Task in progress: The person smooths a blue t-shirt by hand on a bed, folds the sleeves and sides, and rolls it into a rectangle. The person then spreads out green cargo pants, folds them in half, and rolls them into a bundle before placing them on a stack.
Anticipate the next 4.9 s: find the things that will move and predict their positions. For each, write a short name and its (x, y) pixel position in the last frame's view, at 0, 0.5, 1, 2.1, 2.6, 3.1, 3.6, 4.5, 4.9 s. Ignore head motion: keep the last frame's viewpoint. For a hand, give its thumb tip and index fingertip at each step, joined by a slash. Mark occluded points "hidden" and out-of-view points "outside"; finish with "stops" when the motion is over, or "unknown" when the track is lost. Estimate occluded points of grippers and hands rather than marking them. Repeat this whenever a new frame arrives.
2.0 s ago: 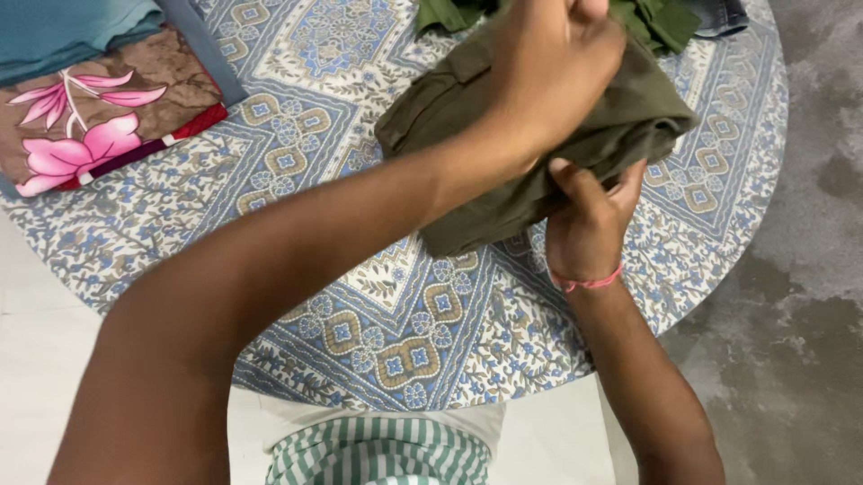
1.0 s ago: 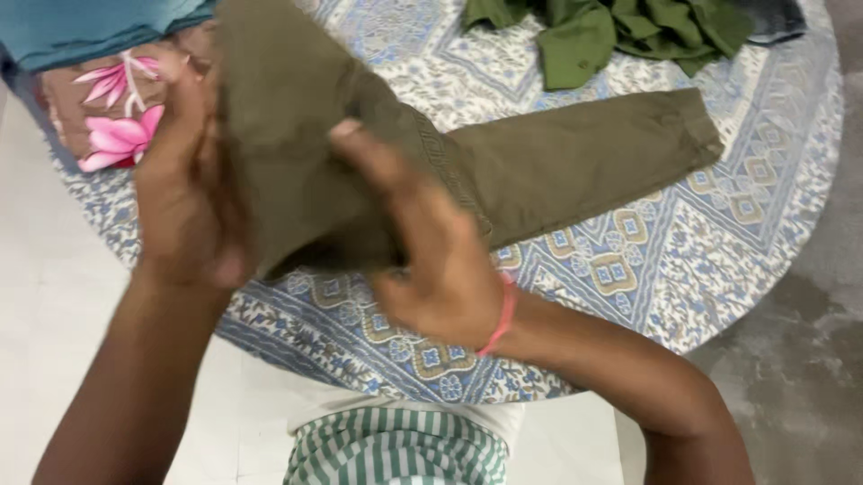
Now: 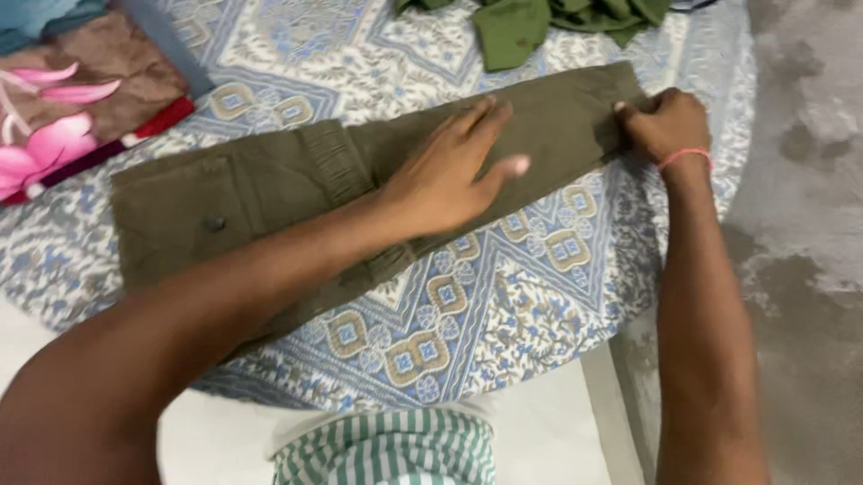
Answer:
olive green cargo pants: (378, 195) (391, 193) (351, 205) (364, 195) (290, 264) (179, 270) (205, 274) (218, 261) (239, 255)
left hand: (513, 167)/(496, 109) (554, 199)/(549, 147) (501, 130)/(504, 61) (513, 146)/(522, 122) (362, 17)/(410, 8) outside/(61, 237) (158, 313)/(39, 239) (233, 283)/(160, 201) (241, 291)/(182, 212)
right hand: (621, 115)/(651, 129) (620, 93)/(652, 78) (543, 171)/(534, 137) (572, 115)/(583, 104) (375, 116)/(376, 89) (80, 393)/outside (199, 273)/(155, 200) (233, 243)/(204, 164) (270, 220)/(253, 147)

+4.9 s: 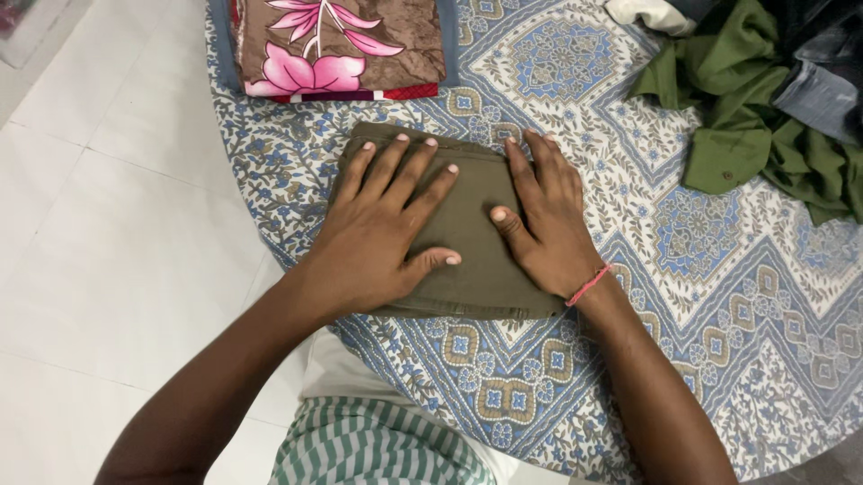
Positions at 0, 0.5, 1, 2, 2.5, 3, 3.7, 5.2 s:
olive green cargo pants: (458, 222) (456, 217) (436, 221) (348, 11) outside outside outside outside
left hand: (458, 255)/(449, 167) (379, 223)/(320, 143) (335, 235)/(278, 137) (249, 1)/outside outside outside outside (155, 119)/(177, 101)
right hand: (493, 207)/(513, 143) (539, 209)/(560, 177) (519, 222)/(568, 124) outside outside outside outside (555, 86)/(576, 19)

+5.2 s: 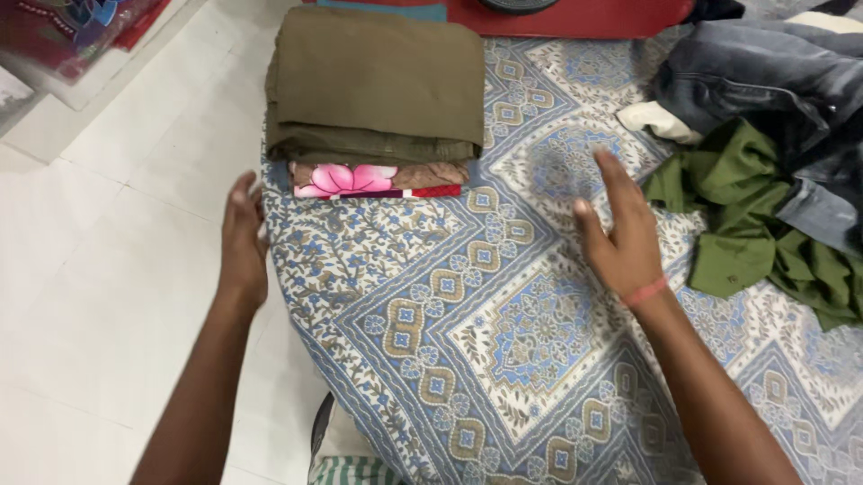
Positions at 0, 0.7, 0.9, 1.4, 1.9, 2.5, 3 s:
left hand: (235, 192)/(249, 173) (261, 213)/(279, 183) (299, 226)/(283, 182) (473, 266)/(490, 223) (676, 266)/(705, 240) (696, 259)/(712, 228) (702, 261)/(715, 229)
right hand: (579, 200)/(600, 148) (741, 444)/(793, 413) (730, 448)/(784, 414) (755, 431)/(805, 395) (743, 333)/(771, 301) (748, 331)/(791, 299) (820, 148)/outside

